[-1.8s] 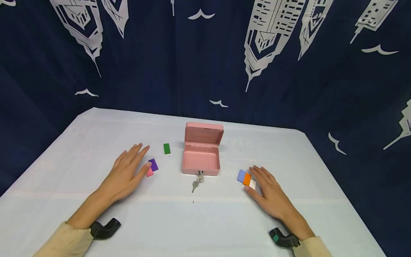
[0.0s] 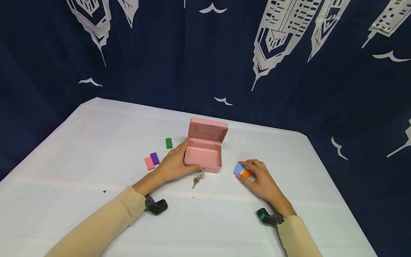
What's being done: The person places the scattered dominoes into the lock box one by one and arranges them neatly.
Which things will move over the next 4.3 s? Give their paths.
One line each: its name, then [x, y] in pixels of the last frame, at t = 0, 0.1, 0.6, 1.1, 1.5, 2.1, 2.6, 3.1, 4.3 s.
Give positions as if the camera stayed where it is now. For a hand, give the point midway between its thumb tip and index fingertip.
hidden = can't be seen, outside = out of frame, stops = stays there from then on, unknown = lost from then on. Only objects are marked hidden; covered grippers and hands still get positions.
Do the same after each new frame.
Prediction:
light blue domino: [238, 169] [238, 169] [239, 169] [241, 171] [241, 169] [241, 168] [241, 167] [242, 164] [212, 154]
right hand: [243, 170] [243, 170] [244, 169] [244, 170] [245, 168] [245, 167] [246, 167] [246, 164] [217, 154]

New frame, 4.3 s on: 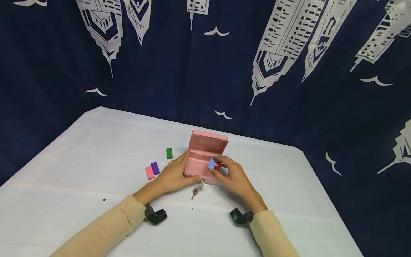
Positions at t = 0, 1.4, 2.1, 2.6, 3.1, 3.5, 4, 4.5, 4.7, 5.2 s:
light blue domino: [212, 163] [190, 166] stops
right hand: [216, 164] [195, 164] [192, 165] [193, 164] [196, 164] [197, 165] [198, 165] [209, 165] [215, 165] [224, 165]

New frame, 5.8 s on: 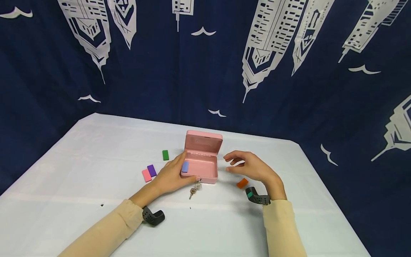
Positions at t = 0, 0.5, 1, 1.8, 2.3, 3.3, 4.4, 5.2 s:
orange domino: [242, 183] [242, 183] [242, 183] [241, 181] [235, 174] [227, 166] [227, 165] [222, 157]
white domino: [249, 191] [249, 191] [249, 191] hidden hidden [232, 168] stops
right hand: [229, 165] [240, 171] [245, 180] [244, 184] [238, 177] [231, 168] [231, 166] [226, 158]

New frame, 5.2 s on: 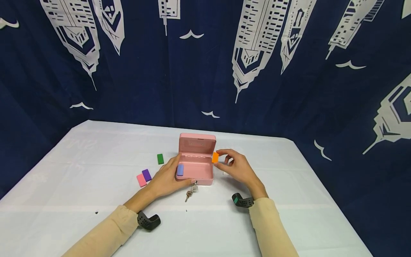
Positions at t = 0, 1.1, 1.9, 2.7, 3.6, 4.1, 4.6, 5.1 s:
orange domino: [215, 158] [198, 166] [196, 167] [190, 171] [187, 171] stops
right hand: [220, 159] [202, 166] [201, 167] [196, 170] stops

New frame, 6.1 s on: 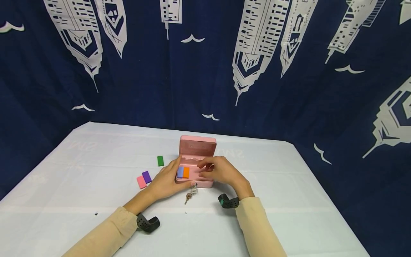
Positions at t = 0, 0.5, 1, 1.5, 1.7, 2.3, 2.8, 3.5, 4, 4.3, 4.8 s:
right hand: [204, 171] [209, 169] [216, 163] [228, 163] [229, 163] [228, 165] [229, 167] stops

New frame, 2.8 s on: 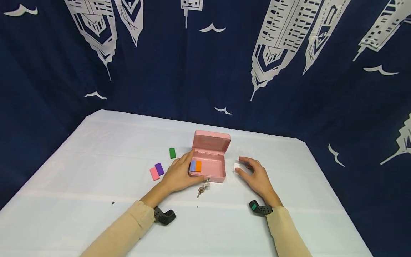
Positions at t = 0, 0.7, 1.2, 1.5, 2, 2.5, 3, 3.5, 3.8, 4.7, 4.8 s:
white domino: [236, 167] [237, 167] [237, 165] [237, 166] [237, 165] [237, 164] [237, 164] [237, 162] [233, 161] [212, 162] [209, 162]
right hand: [242, 164] [241, 165] [242, 166] [241, 165] [241, 166] [243, 165] [242, 166] [241, 164] [238, 164] [218, 166] [215, 166]

